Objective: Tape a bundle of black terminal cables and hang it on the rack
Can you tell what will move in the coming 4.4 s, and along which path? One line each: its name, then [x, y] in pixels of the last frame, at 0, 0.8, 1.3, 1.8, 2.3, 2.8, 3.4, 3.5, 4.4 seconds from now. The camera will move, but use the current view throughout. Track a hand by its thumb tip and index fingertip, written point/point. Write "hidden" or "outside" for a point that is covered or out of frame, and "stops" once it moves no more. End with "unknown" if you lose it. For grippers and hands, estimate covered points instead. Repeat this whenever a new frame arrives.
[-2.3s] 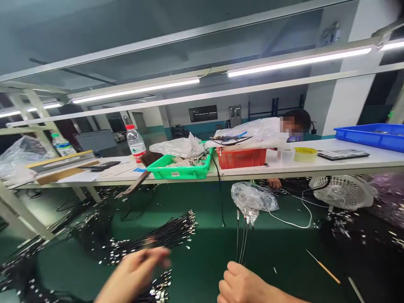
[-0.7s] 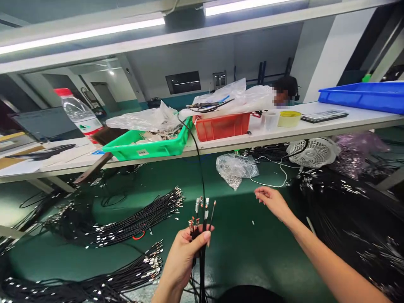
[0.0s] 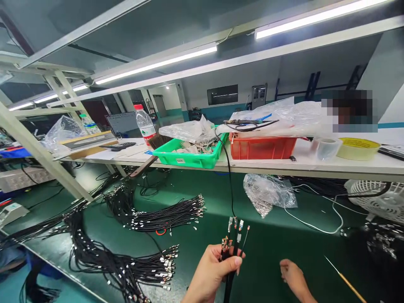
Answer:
bundle of black terminal cables: [232, 254] [236, 265] [235, 269] [233, 269] [237, 268] [235, 265] [237, 266] [238, 267] [240, 269]
small clear terminal sleeve: [278, 257] [256, 235] [254, 241] [256, 247] hidden hidden hidden hidden hidden
left hand: [243, 260]/[243, 259] [247, 277]/[248, 274] [246, 281]/[247, 277] [243, 284]/[246, 280] [248, 283]/[249, 281] [246, 277]/[249, 275] [248, 279]/[250, 278] [249, 282]/[251, 284] [246, 264]/[246, 275]
right hand: [274, 258]/[274, 261] [260, 230]/[258, 229] [257, 237]/[256, 236] [261, 244]/[262, 244] [259, 243]/[259, 247] [257, 248]/[258, 249] [249, 246]/[242, 237] [245, 244]/[238, 242] [241, 250]/[235, 251]

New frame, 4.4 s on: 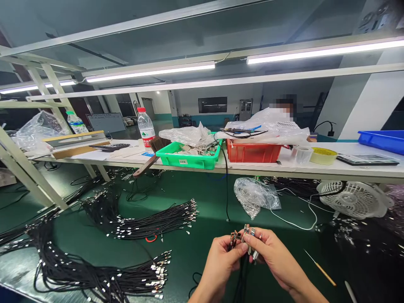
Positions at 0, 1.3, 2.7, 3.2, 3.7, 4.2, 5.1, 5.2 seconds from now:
bundle of black terminal cables: [242, 251] [243, 249] [243, 245] [242, 245] [238, 244] [236, 242] [233, 240] [233, 240]
left hand: [248, 244]/[246, 257] [250, 238]/[249, 249] [253, 245]/[250, 258] [252, 246]/[248, 256] [247, 244]/[242, 255] [242, 238]/[241, 255] [230, 231]/[232, 243] [229, 231]/[232, 243]
right hand: [243, 235]/[236, 238] [244, 226]/[241, 245] [262, 213]/[259, 221] [262, 216]/[262, 224] [262, 218]/[268, 230] [264, 222]/[266, 227] [254, 216]/[264, 228] [254, 216]/[266, 229]

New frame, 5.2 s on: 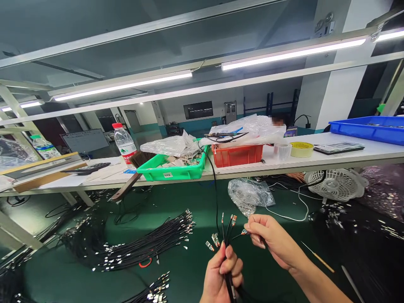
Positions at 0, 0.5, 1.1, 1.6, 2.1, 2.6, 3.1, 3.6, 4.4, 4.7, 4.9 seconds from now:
bundle of black terminal cables: [226, 254] [230, 255] [230, 257] [226, 256] [233, 256] [230, 254] [240, 267] [240, 270] [241, 271] [240, 270] [239, 269]
left hand: [222, 245]/[227, 257] [226, 244]/[232, 255] [227, 247]/[233, 260] [224, 242]/[230, 254] [233, 241]/[239, 253] [231, 241]/[236, 254] [249, 263]/[249, 280] [239, 271]/[237, 293] [248, 273]/[240, 288] [246, 270]/[242, 287] [245, 270]/[238, 282]
right hand: [245, 225]/[257, 236] [244, 224]/[256, 239] [246, 226]/[254, 243] [246, 228]/[258, 244] [245, 232]/[258, 248] [251, 230]/[256, 243] [249, 227]/[251, 234] [247, 232]/[260, 246] [251, 235]/[250, 233] stops

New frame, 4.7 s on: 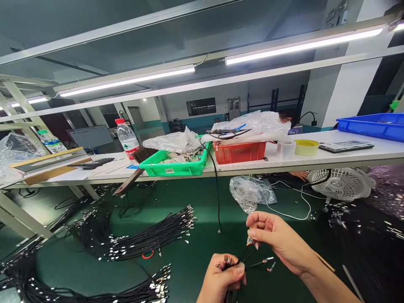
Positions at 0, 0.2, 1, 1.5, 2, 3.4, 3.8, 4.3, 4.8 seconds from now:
bundle of black terminal cables: [239, 265] [238, 264] [238, 262] [239, 261] [246, 252] [242, 260] [241, 255] [243, 249] [242, 250]
left hand: [245, 266]/[241, 281] [244, 266]/[237, 277] [247, 259]/[242, 276] [245, 256]/[246, 275] [250, 249]/[256, 263] [244, 248]/[245, 254] [242, 242]/[244, 246] [241, 240]/[242, 246] [246, 243]/[244, 243]
right hand: [250, 234]/[250, 228] [250, 233]/[249, 228] [250, 233]/[249, 235] [252, 231]/[251, 226] [249, 235]/[241, 239] [250, 248]/[252, 258] [249, 241]/[250, 249] [254, 223]/[250, 227] [245, 228]/[254, 239]

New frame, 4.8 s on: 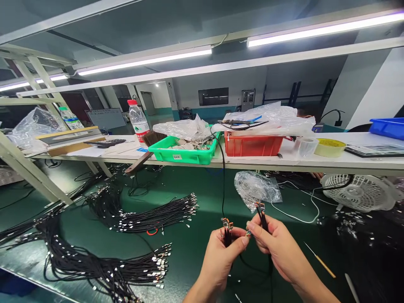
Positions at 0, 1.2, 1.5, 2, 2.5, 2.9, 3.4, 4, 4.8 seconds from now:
left hand: [248, 237]/[246, 237] [249, 242]/[242, 240] [248, 238]/[243, 238] [261, 252]/[255, 249] [239, 231]/[242, 234] [239, 231]/[243, 238] [240, 231]/[240, 236] [243, 236]/[240, 236] [243, 237]/[242, 237]
right hand: [250, 222]/[257, 234] [248, 225]/[252, 236] [248, 222]/[250, 231] [235, 222]/[236, 228] [244, 218]/[250, 229] [245, 221]/[244, 228] [248, 222]/[246, 226] [247, 224]/[251, 236] [250, 224]/[254, 236]

